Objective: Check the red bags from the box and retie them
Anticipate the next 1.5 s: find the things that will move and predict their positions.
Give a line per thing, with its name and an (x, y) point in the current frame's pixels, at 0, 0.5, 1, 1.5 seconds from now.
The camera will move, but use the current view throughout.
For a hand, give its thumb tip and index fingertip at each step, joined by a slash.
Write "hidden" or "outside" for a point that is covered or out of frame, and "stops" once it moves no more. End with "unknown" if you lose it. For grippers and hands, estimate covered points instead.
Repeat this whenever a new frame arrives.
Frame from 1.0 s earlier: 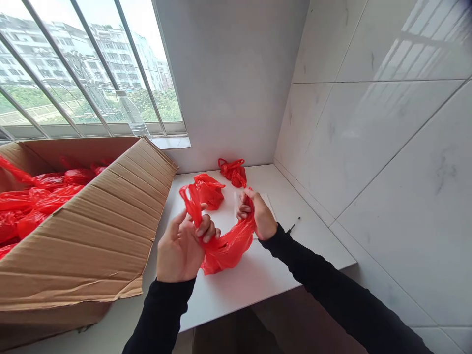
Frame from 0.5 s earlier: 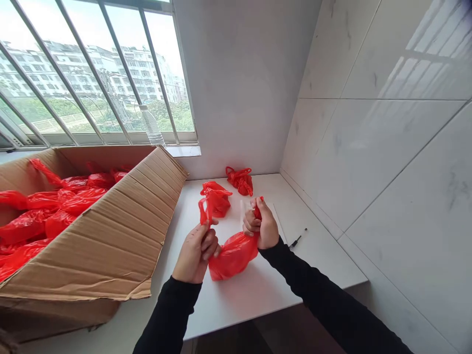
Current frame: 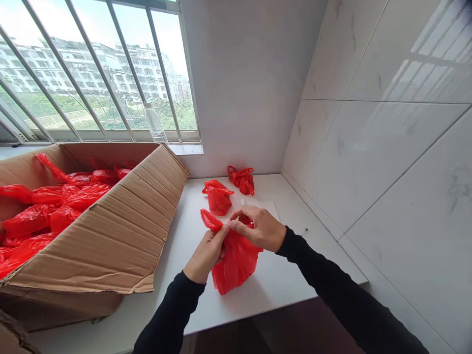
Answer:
left hand: (233, 225)/(229, 241) (235, 246)/(235, 236) (228, 241)/(232, 232) (226, 242)/(226, 232)
right hand: (231, 224)/(229, 226) (232, 221)/(224, 225) (229, 232)/(233, 238) (226, 237)/(224, 240)

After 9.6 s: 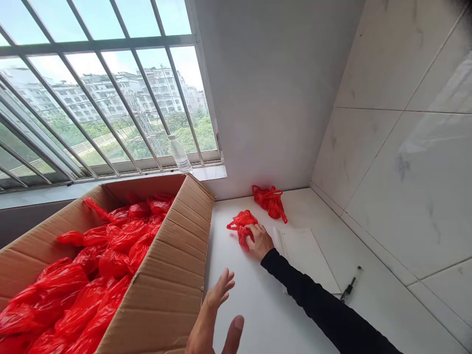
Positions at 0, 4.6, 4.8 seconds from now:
red plastic bag: (244, 228) (274, 312) (276, 308)
right hand: (250, 237)/(245, 230) (297, 307)/(289, 307) (306, 331)/(292, 308)

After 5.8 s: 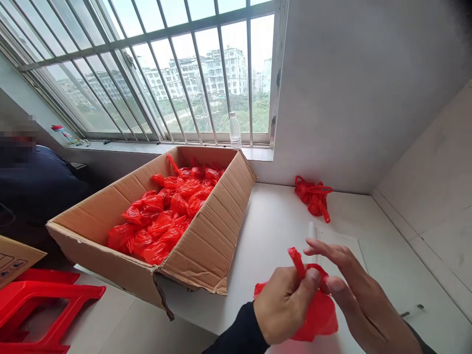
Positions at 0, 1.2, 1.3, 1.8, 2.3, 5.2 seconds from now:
red plastic bag: (313, 310) (299, 284) (299, 281) (288, 271) (297, 279) hidden
left hand: (318, 272)/(316, 304) (286, 267)/(298, 261) (289, 268)/(296, 253) (253, 265)/(256, 253) (267, 276)/(283, 295) unknown
right hand: (326, 282)/(306, 251) (300, 263)/(295, 262) (303, 261)/(298, 258) (329, 261)/(328, 268) (334, 259)/(327, 268) (334, 205)/(326, 200)

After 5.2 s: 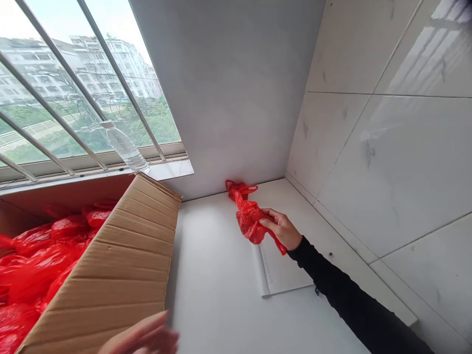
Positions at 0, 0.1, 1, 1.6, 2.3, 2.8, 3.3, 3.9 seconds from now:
red plastic bag: (251, 221) (249, 249) outside (257, 340) (260, 343) (258, 331) (250, 334) (245, 339)
right hand: (259, 219)/(253, 213) (262, 245)/(252, 237) (257, 317)/(249, 315) (264, 304)/(252, 300) (264, 322)/(256, 315) (269, 310)/(258, 302) (266, 325)/(253, 315) (262, 343)/(249, 324)

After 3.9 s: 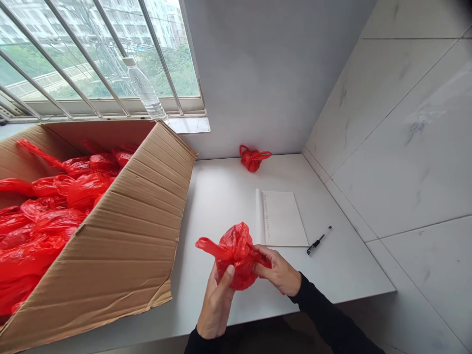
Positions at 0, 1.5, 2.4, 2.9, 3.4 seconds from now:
red plastic bag: (238, 258) (237, 271) (132, 275) hidden hidden
left hand: (233, 265)/(233, 246) (226, 274)/(216, 252) (105, 292)/(111, 284) (40, 248)/(30, 243) (79, 225)/(87, 226)
right hand: (251, 266)/(242, 254) (252, 270)/(243, 268) unknown

